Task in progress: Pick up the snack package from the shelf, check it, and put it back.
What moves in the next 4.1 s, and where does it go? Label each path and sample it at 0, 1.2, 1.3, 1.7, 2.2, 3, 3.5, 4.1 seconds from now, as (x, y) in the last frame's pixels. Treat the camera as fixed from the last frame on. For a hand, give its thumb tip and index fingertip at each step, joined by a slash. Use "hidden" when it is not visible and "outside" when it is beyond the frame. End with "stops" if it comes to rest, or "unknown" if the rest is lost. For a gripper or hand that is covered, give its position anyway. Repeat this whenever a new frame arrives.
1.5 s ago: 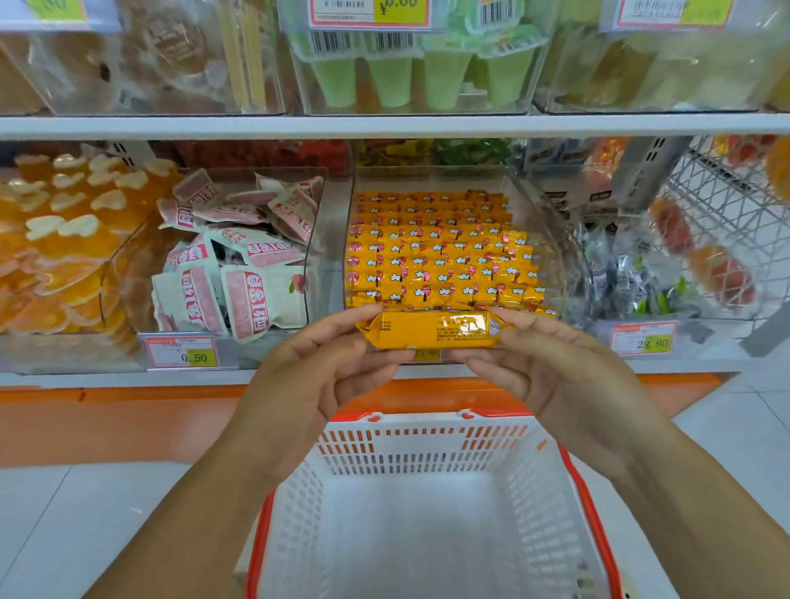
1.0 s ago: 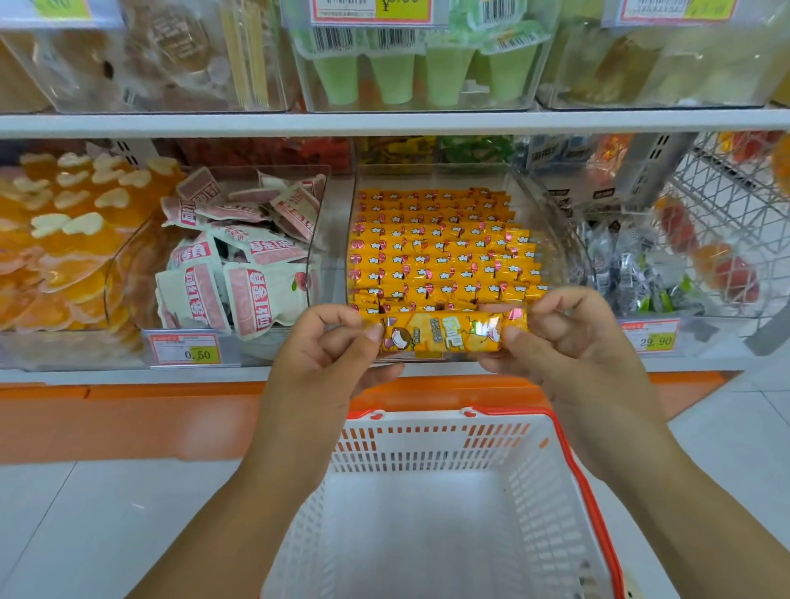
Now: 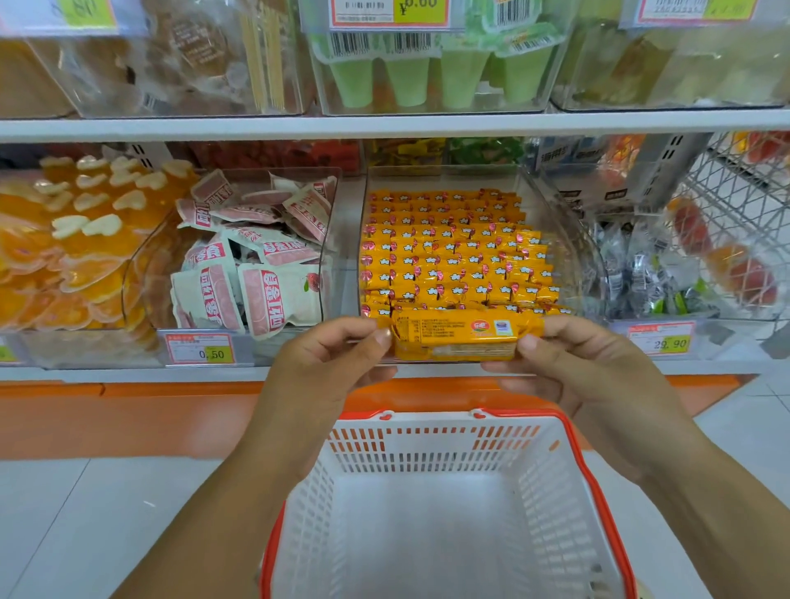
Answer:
orange snack bar packet: (459, 333) (455, 332) (463, 329) (485, 340) (532, 270) hidden hidden hidden
orange snack bar packet: hidden hidden hidden hidden hidden (519, 307) (535, 274) (467, 366)
left hand: (383, 340)/(394, 331) (401, 359)/(406, 313) (403, 350)/(407, 316) (437, 339)/(434, 344) (468, 311)/(461, 303) (467, 334)/(471, 309) (483, 293)/(483, 272) (420, 382)/(421, 350)
right hand: (520, 347)/(520, 346) (519, 358)/(498, 317) (523, 357)/(508, 321) (529, 338)/(518, 330) (546, 272)/(558, 255) (504, 313)/(495, 300) (587, 259)/(570, 249) (522, 368)/(513, 348)

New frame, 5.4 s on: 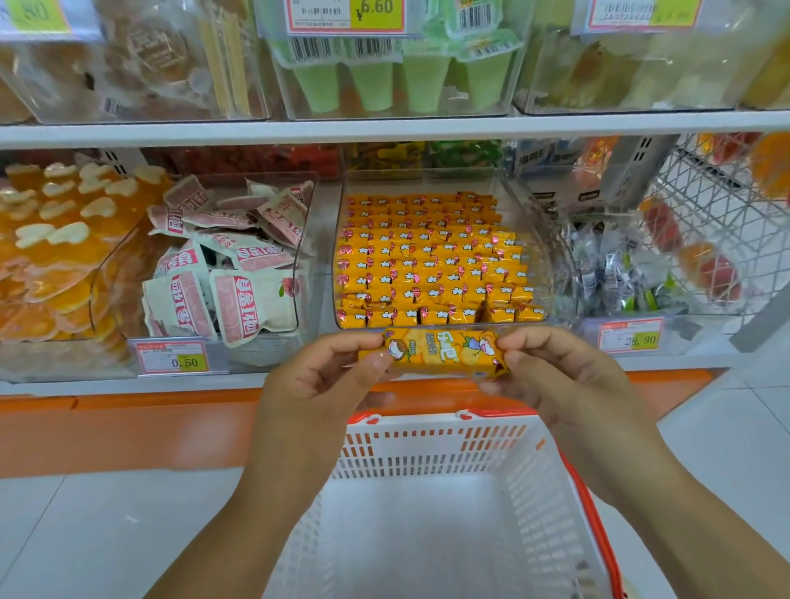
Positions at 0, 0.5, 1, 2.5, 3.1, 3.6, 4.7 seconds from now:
orange snack bar packet: (438, 351) (441, 359) (433, 361) (494, 326) (491, 285) (482, 301) hidden
left hand: (384, 362)/(388, 340) (370, 371)/(386, 351) (374, 357)/(375, 378) (434, 320)/(436, 331) (449, 307)/(451, 309) (476, 303)/(472, 283) (466, 343)/(472, 319)
right hand: (498, 355)/(500, 350) (513, 367)/(508, 361) (505, 368)/(507, 371) (522, 316)/(532, 314) (500, 273)/(499, 256) (503, 286)/(484, 280) (567, 323)/(559, 312)

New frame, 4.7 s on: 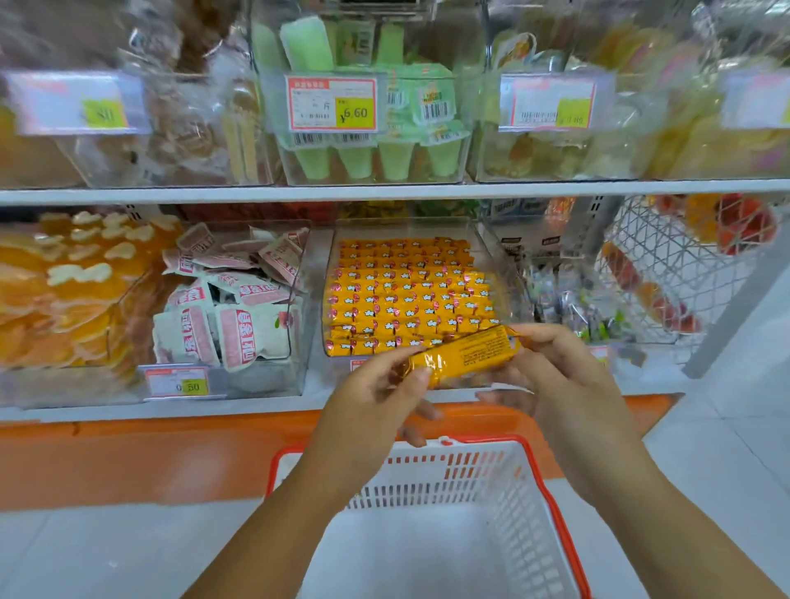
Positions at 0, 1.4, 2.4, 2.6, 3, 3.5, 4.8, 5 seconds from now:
orange snack bar packet: (460, 354) (420, 365) (417, 359) (411, 366) (415, 368) (414, 369) (520, 310) (503, 303)
left hand: (427, 363)/(433, 344) (365, 365)/(374, 353) (361, 371)/(374, 350) (360, 367)/(367, 375) (359, 368)/(358, 357) (360, 374)/(371, 355) (462, 328)/(460, 309) (463, 332)/(463, 327)
right hand: (509, 346)/(501, 337) (472, 369)/(475, 363) (469, 383)/(452, 363) (463, 370)/(468, 377) (465, 367)/(467, 359) (462, 372)/(452, 357) (533, 309)/(547, 294) (515, 300)/(525, 283)

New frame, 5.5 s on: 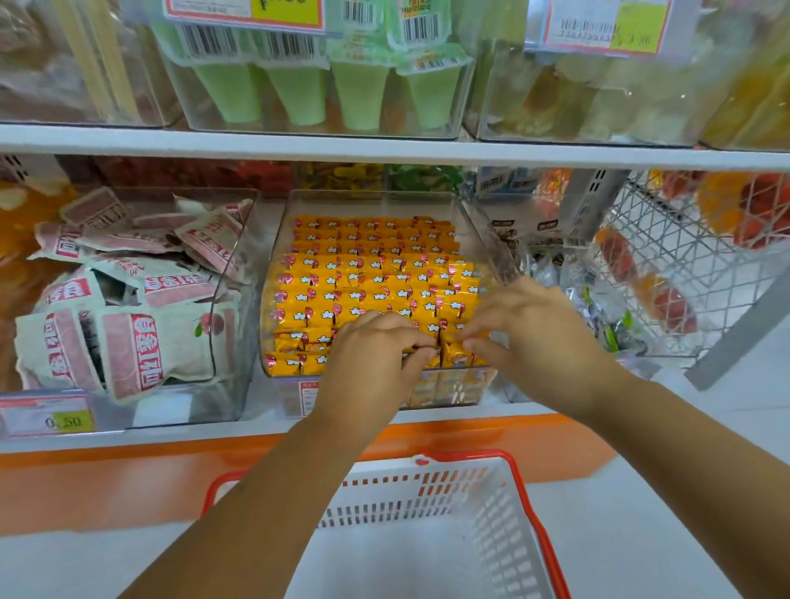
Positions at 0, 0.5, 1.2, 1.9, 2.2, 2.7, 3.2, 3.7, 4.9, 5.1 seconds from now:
orange snack bar packet: hidden hidden (459, 410) (381, 408) (390, 394) (382, 409) (381, 420) (391, 408) (386, 415) (395, 411)
left hand: (432, 348)/(433, 346) (455, 359)/(463, 350) (406, 420)/(403, 388) (293, 419)/(320, 385) (305, 426)/(316, 395) (301, 402)/(310, 395) (293, 425)/(316, 389) (297, 439)/(314, 376) (302, 422)/(326, 391) (334, 448)/(334, 398)
right hand: (462, 338)/(453, 334) (480, 355)/(477, 349) (546, 398)/(520, 379) (458, 400)/(439, 391) (459, 400)/(442, 391) (468, 415)/(465, 395) (461, 449)/(440, 398) (459, 436)/(440, 387) (470, 441)/(438, 381) (454, 438)/(441, 395)

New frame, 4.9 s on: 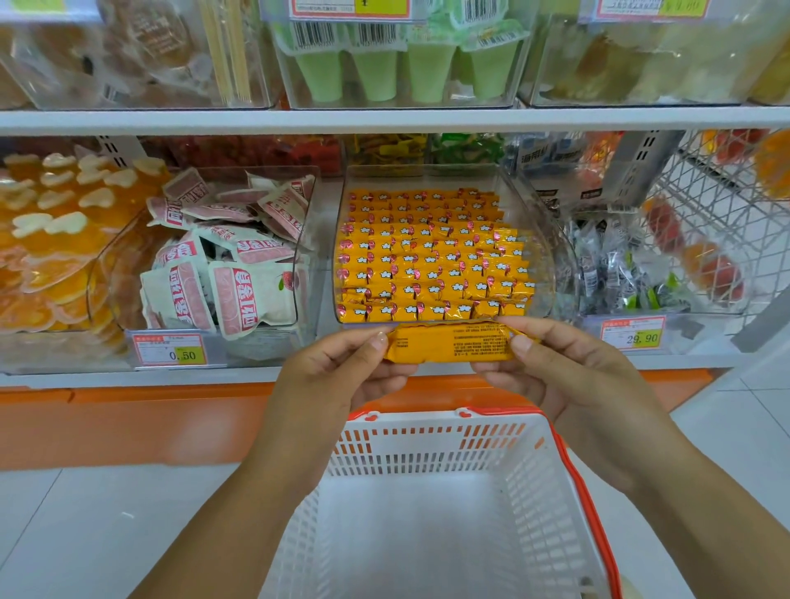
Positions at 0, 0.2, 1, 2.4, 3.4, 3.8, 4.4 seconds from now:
orange snack bar packet: (449, 342) (458, 337) (572, 265) hidden hidden hidden hidden
orange snack bar packet: hidden hidden hidden hidden (523, 263) (509, 330) (487, 351)
left hand: (382, 344)/(397, 326) (408, 366)/(405, 329) (507, 299)/(505, 291) (520, 313)/(518, 312) (500, 290)/(504, 246) (472, 323)/(469, 293) (431, 373)/(449, 330)
right hand: (523, 357)/(492, 317) (510, 350)/(496, 325) (576, 262)/(575, 246) (554, 278)/(533, 264) (593, 255)/(592, 253) (574, 319)/(563, 315) (558, 370)/(535, 332)

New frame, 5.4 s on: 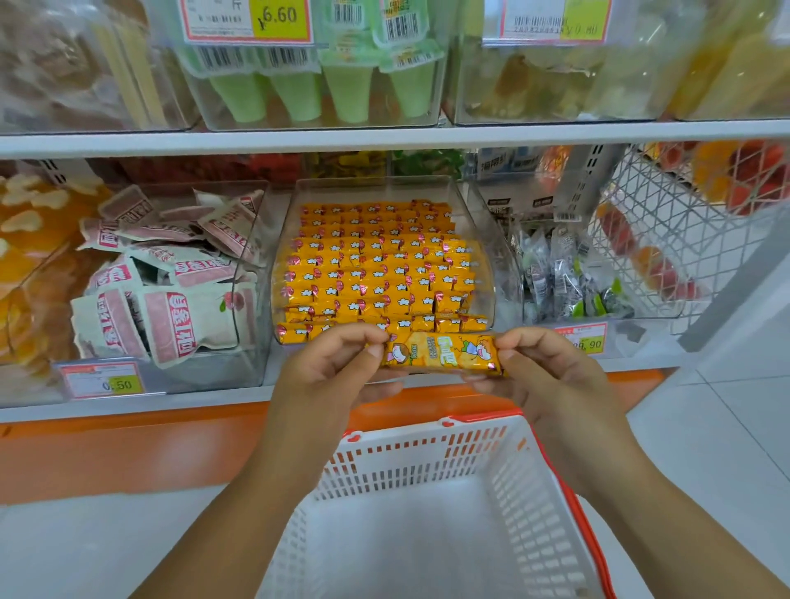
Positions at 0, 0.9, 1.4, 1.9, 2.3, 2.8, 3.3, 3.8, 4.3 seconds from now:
orange snack bar packet: (441, 352) (446, 330) (426, 345) (438, 342) (431, 335) (471, 331) (471, 282) (449, 299) hidden
left hand: (376, 348)/(391, 338) (385, 353)/(395, 325) (364, 337)/(366, 339) (382, 346)/(389, 326) (382, 346)/(381, 321) (418, 334)/(416, 305) (420, 303)/(429, 297) (420, 332)/(421, 306) (426, 323)/(423, 279)
right hand: (499, 352)/(492, 346) (511, 346)/(491, 318) (485, 341)/(488, 342) (491, 349)/(481, 329) (482, 353)/(470, 318) (504, 326)/(498, 308) (469, 271)/(458, 248) (460, 295)/(469, 301) (448, 285)/(454, 298)

